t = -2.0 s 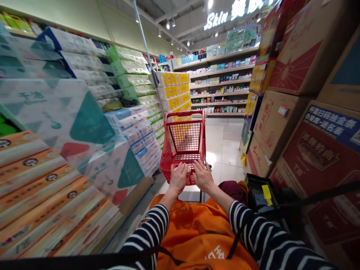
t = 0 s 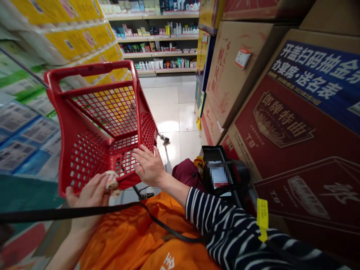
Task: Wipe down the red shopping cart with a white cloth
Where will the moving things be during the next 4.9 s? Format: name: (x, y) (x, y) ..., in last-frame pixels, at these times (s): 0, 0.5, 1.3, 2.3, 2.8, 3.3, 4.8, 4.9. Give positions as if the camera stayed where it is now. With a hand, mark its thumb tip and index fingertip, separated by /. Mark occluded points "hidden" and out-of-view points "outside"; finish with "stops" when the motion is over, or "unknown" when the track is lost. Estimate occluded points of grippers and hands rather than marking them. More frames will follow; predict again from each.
red shopping cart: (104, 131) (101, 139) (92, 146) (90, 146) (84, 152) (95, 149) (70, 159) (75, 159)
white cloth: (111, 181) (114, 181) (119, 177) (104, 183) (98, 179) (119, 156) (80, 189) (92, 172)
left hand: (110, 187)/(111, 171) (108, 184)/(114, 171) (112, 183)/(119, 168) (97, 191)/(102, 176) (95, 180)/(100, 167) (74, 194)/(53, 185) (62, 194)/(75, 186) (70, 194)/(65, 186)
right hand: (133, 165)/(130, 156) (139, 160)/(135, 151) (126, 178)/(119, 167) (126, 182)/(120, 168) (109, 191)/(97, 174) (129, 162)/(115, 152) (104, 187)/(79, 190) (109, 173)/(93, 170)

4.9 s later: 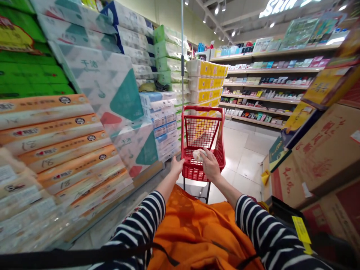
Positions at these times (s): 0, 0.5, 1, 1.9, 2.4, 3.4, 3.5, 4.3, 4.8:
red shopping cart: (202, 144) (210, 148) (210, 147) (211, 143) stops
white cloth: (198, 154) (208, 160) (202, 153) (188, 156) (196, 170) (191, 168) (190, 174) (200, 164) (209, 176)
left hand: (184, 158)/(181, 154) (191, 159)/(189, 155) unknown
right hand: (205, 160)/(199, 154) (212, 163)/(210, 159) (207, 159)/(204, 151) (191, 162)/(186, 158) (191, 179)/(185, 172) (191, 170)/(191, 162) (190, 174)/(189, 164) (201, 175)/(194, 172) (209, 181)/(205, 173)

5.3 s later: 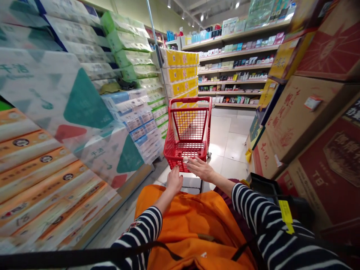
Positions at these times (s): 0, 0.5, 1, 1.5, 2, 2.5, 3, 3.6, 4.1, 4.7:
white cloth: (186, 160) (187, 159) (173, 156) (165, 155) (168, 164) (176, 163) (183, 169) (188, 160) (201, 151) (204, 152)
left hand: (182, 175)/(181, 165) (177, 180)/(177, 167) (167, 179)/(167, 166) (164, 178)/(164, 166) (161, 178)/(162, 166) (170, 178)/(172, 166) (174, 180)/(177, 167) (182, 180)/(185, 167) (168, 166)/(170, 154) (180, 169)/(181, 156)
right hand: (193, 170)/(187, 168) (192, 171)/(185, 169) (179, 170)/(171, 167) (171, 169)/(164, 167) (173, 174)/(167, 172) (183, 175)/(176, 173) (188, 177)/(182, 175) (195, 172)/(187, 169) (206, 155)/(204, 145) (205, 155)/(202, 149)

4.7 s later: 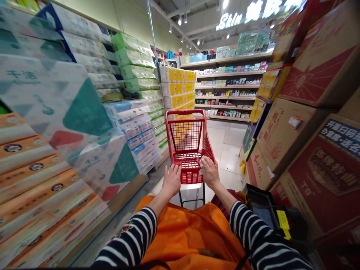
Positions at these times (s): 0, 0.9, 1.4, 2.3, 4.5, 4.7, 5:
red shopping cart: (188, 147) (187, 147) (184, 148) (182, 149) (180, 151) (184, 150) (185, 155)
white cloth: (203, 163) (208, 161) (210, 160) (205, 156) (168, 143) (167, 141) (159, 140)
left hand: (179, 179)/(181, 166) (199, 177)/(201, 164) (197, 172)/(200, 160) (187, 167)/(190, 155) (168, 149)/(169, 144) (166, 148)/(169, 145) (159, 142)/(162, 141)
right hand: (204, 166)/(201, 160) (212, 162)/(209, 156) (212, 162)/(210, 156) (208, 161)/(206, 153) (199, 162)/(194, 156) (176, 167)/(168, 157) (198, 166)/(196, 157)

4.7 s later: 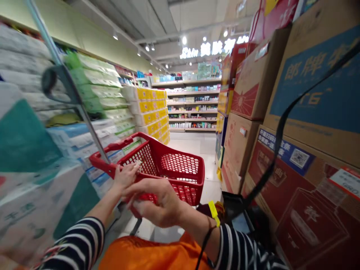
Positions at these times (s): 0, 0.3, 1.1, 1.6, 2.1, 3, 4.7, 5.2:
red shopping cart: (157, 170) (158, 176) (157, 175) (157, 176) (155, 176) (154, 175) (157, 174) (153, 174)
white cloth: (137, 164) (127, 164) (155, 169) (160, 172) (161, 172) (200, 176) (182, 177) (176, 171)
left hand: (136, 173)/(140, 167) (127, 167)/(131, 165) (155, 178)/(159, 173) (161, 180)/(165, 174) (161, 181)/(165, 174) (153, 188)/(154, 172) unknown
right hand: (136, 200)/(126, 189) (173, 186)/(170, 176) (183, 185)/(178, 175) (180, 187)/(177, 176) (174, 189)/(171, 177) (201, 179)/(198, 173) (184, 182)/(180, 171) (175, 179)/(174, 171)

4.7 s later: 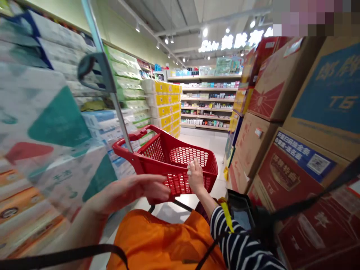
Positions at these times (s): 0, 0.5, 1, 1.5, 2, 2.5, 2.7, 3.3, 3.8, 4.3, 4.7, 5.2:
white cloth: (191, 168) (186, 162) (200, 166) (201, 167) (191, 165) (187, 163) (191, 168) (162, 160) (144, 152) (170, 160) (186, 164) (183, 159)
right hand: (193, 173)/(189, 163) (184, 169)/(184, 162) (198, 168)/(200, 161) (200, 171)/(200, 164) (192, 171)/(190, 163) (189, 172)/(191, 161) (191, 173)/(195, 161) (195, 178)/(194, 167) (190, 177)/(189, 166) (193, 176)/(192, 165) (194, 176)/(194, 165) (179, 173)/(178, 161)

